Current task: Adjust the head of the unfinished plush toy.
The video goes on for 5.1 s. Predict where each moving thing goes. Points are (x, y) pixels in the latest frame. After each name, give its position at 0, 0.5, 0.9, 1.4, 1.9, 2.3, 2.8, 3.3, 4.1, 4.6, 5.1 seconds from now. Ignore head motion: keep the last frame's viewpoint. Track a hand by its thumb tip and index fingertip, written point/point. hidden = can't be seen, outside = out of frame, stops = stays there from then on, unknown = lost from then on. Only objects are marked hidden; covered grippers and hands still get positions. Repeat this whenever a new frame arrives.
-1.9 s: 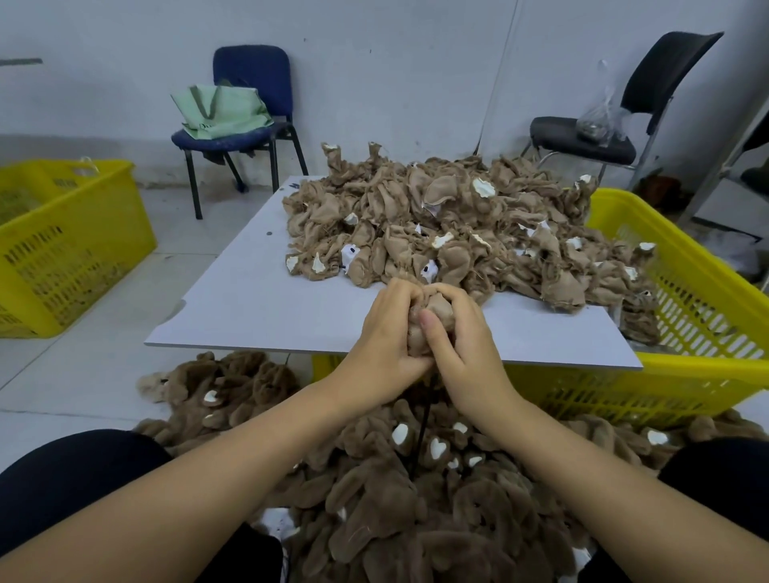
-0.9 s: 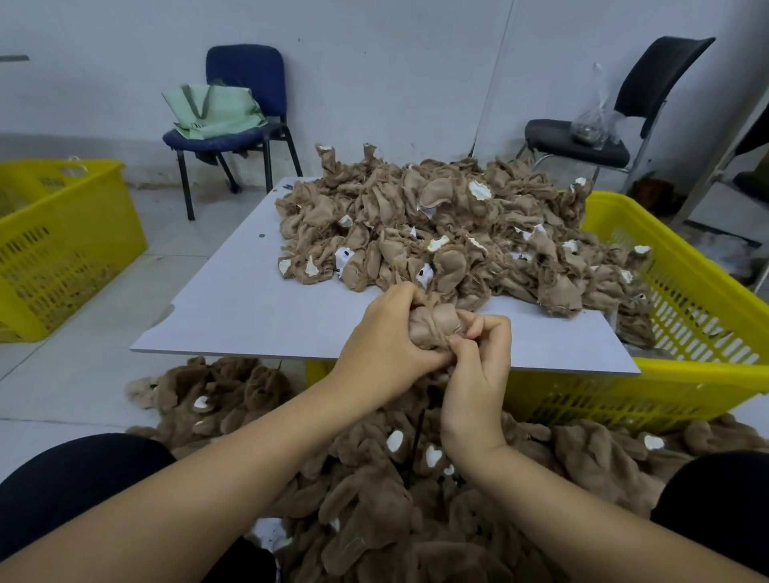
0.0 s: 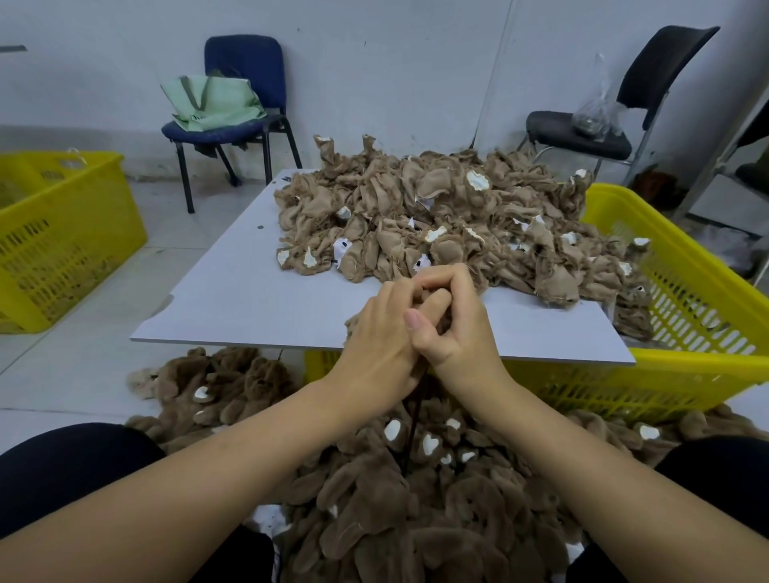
unstuffed brown plush toy: (433, 317) (440, 329) (427, 313) (434, 330) (442, 330) (442, 329) (434, 315) (428, 319) (431, 298) (433, 273) (428, 273)
left hand: (424, 348)/(448, 299) (424, 354)/(446, 295) (444, 307)/(437, 299) (436, 319)/(437, 302) (434, 323)/(435, 301) (439, 336)/(436, 339) (447, 334)/(445, 339) (451, 313)/(447, 296) (410, 273)/(426, 238) (437, 270)/(414, 268) (425, 245)/(400, 245)
right hand: (399, 305)/(415, 286) (411, 323)/(435, 309) (407, 327)/(428, 307) (421, 328)/(437, 305) (427, 333)/(443, 319) (436, 345)/(447, 346) (464, 293)/(449, 314) (430, 311)/(409, 316) (435, 278)/(426, 263) (448, 242)/(421, 248) (440, 248)/(437, 268)

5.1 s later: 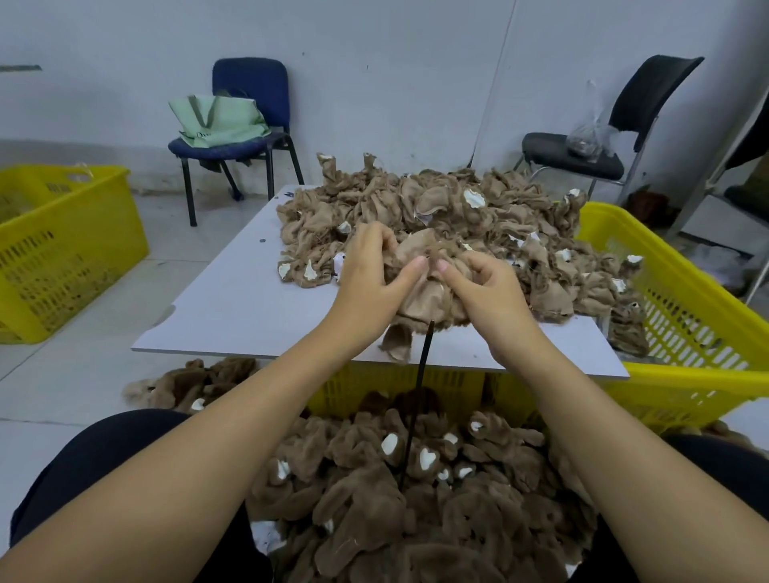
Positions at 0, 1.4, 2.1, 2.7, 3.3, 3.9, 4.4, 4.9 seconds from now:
unstuffed brown plush toy: (425, 286) (424, 310) (433, 315) (442, 329) (448, 345) (448, 343) (440, 337) (437, 334)
left hand: (423, 259)/(399, 259) (446, 315)/(436, 278) (443, 335)/(434, 305) (425, 335)/(444, 327) (433, 368)/(443, 332) (455, 317)/(450, 315) (457, 333)/(447, 326) (447, 328)/(436, 311)
right hand: (437, 262)/(434, 281) (426, 331)/(421, 313) (423, 296)/(421, 276) (429, 330)/(440, 294) (426, 342)/(450, 341) (424, 345)/(447, 319) (437, 346)/(453, 361) (438, 344)/(460, 352)

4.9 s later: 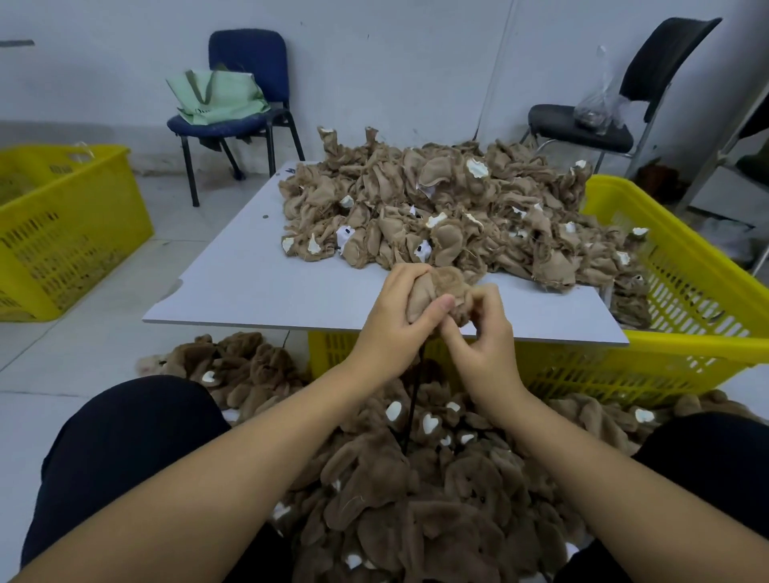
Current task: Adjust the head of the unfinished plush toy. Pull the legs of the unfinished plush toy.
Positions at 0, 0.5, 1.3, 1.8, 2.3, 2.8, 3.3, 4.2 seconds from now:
unstuffed brown plush toy: (439, 297) (436, 230) (428, 228) (432, 238) (423, 248) (426, 231) (415, 230) (420, 272)
left hand: (449, 291)/(438, 276) (437, 238)/(444, 224) (424, 230)/(402, 242) (421, 258)/(415, 250) (422, 268)/(408, 235) (426, 237)/(407, 205) (427, 263)/(405, 213) (441, 275)/(427, 255)
right hand: (440, 306)/(461, 314) (435, 262)/(434, 236) (434, 221)/(431, 215) (445, 214)/(437, 206) (432, 226)/(438, 205) (450, 236)/(437, 238) (428, 267)/(442, 235) (406, 303)/(419, 262)

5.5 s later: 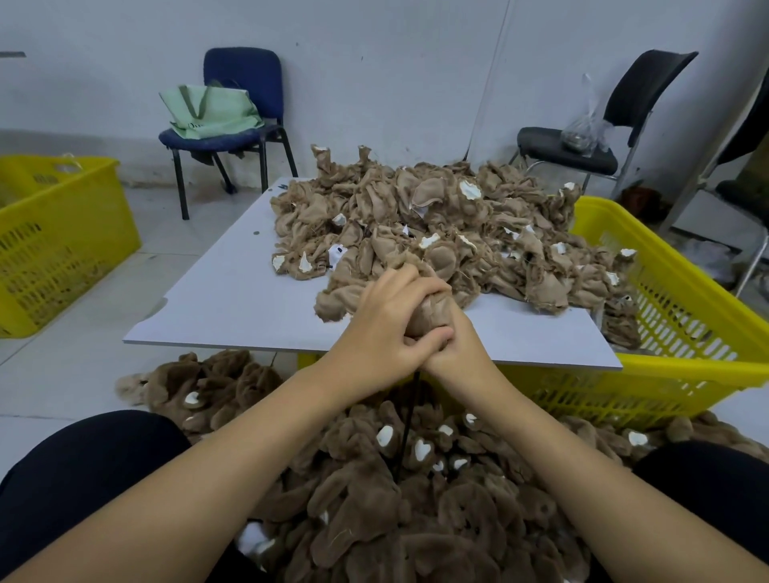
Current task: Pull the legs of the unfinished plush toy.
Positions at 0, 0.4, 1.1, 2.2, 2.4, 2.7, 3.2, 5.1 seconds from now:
unstuffed brown plush toy: (421, 308) (418, 319) (419, 331) (423, 326) (425, 335) (427, 334) (428, 322) (427, 336)
left hand: (449, 327)/(445, 288) (450, 328)/(418, 294) (431, 337)/(441, 316) (448, 326)/(431, 331) (446, 335)/(434, 340) (446, 343)/(444, 338) (426, 336)/(438, 325) (391, 313)/(371, 306)
right hand: (395, 335)/(399, 302) (397, 345)/(401, 315) (404, 351)/(408, 271) (404, 356)/(430, 339) (410, 363)/(430, 359) (425, 365)/(429, 352) (391, 317)/(389, 313) (382, 348)/(388, 337)

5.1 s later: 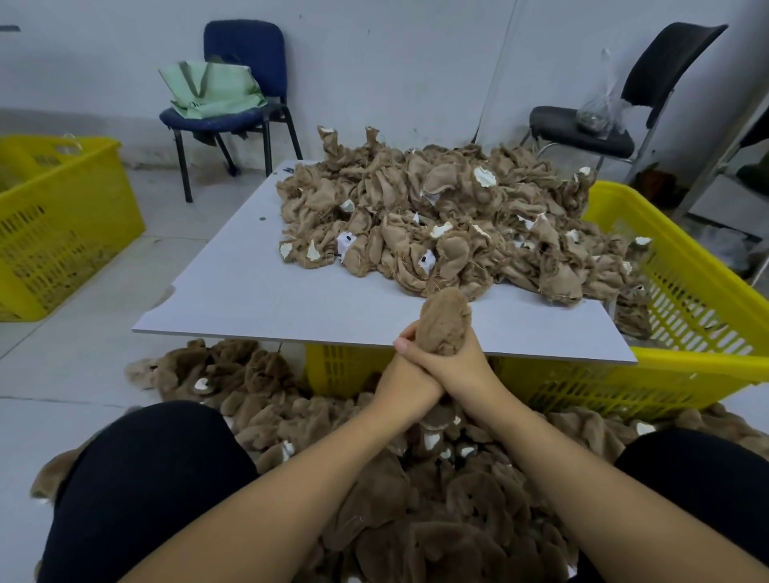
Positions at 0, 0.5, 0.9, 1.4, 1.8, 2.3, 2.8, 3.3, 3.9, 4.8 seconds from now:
unstuffed brown plush toy: (441, 331) (425, 273) (427, 269) (420, 263) (446, 256) (432, 242) (445, 252) (416, 242) (444, 252) (457, 236)
left hand: (404, 306)/(383, 299) (456, 275)/(430, 249) (430, 228)/(435, 252) (415, 211)/(438, 245) (433, 234)/(460, 244) (428, 234)/(419, 221) (429, 255)/(421, 253) (396, 215)/(379, 229) (445, 238)/(412, 261) (451, 277)/(441, 261)
right hand: (394, 343)/(402, 332) (442, 269)/(440, 260) (440, 294)/(445, 236) (425, 298)/(429, 273) (460, 256)/(474, 257) (451, 226)/(451, 212) (475, 234)/(485, 239) (444, 244)/(428, 218) (448, 238)/(466, 243) (463, 235)/(479, 254)

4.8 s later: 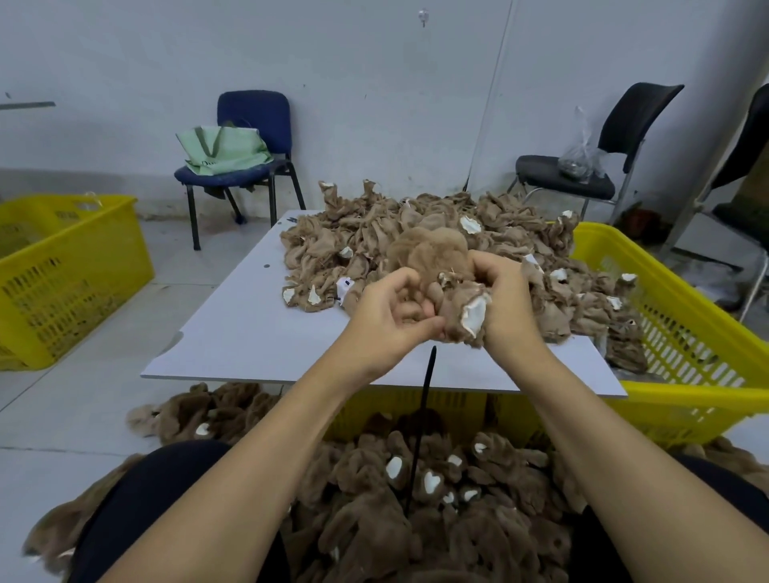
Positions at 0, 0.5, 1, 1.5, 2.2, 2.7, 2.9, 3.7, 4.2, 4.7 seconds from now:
unstuffed brown plush toy: (441, 284) (424, 271) (440, 267) (427, 262) (460, 304) (475, 385) (463, 375) (436, 377) (442, 375) (444, 372)
left hand: (438, 319)/(427, 306) (415, 292)/(386, 306) (444, 318)/(420, 302) (409, 295)/(389, 309) (435, 361)/(432, 373) (445, 368)/(429, 334) (444, 354)/(417, 335) (456, 371)/(444, 333) (440, 369)/(444, 349) (435, 359)/(448, 339)
right hand: (446, 282)/(461, 299) (419, 280)/(445, 304) (450, 294)/(459, 299) (432, 300)/(450, 305) (449, 344)/(453, 326) (423, 413)/(418, 413) (424, 401)/(415, 391) (439, 343)/(417, 352) (434, 345)/(416, 355) (400, 374)/(403, 348)

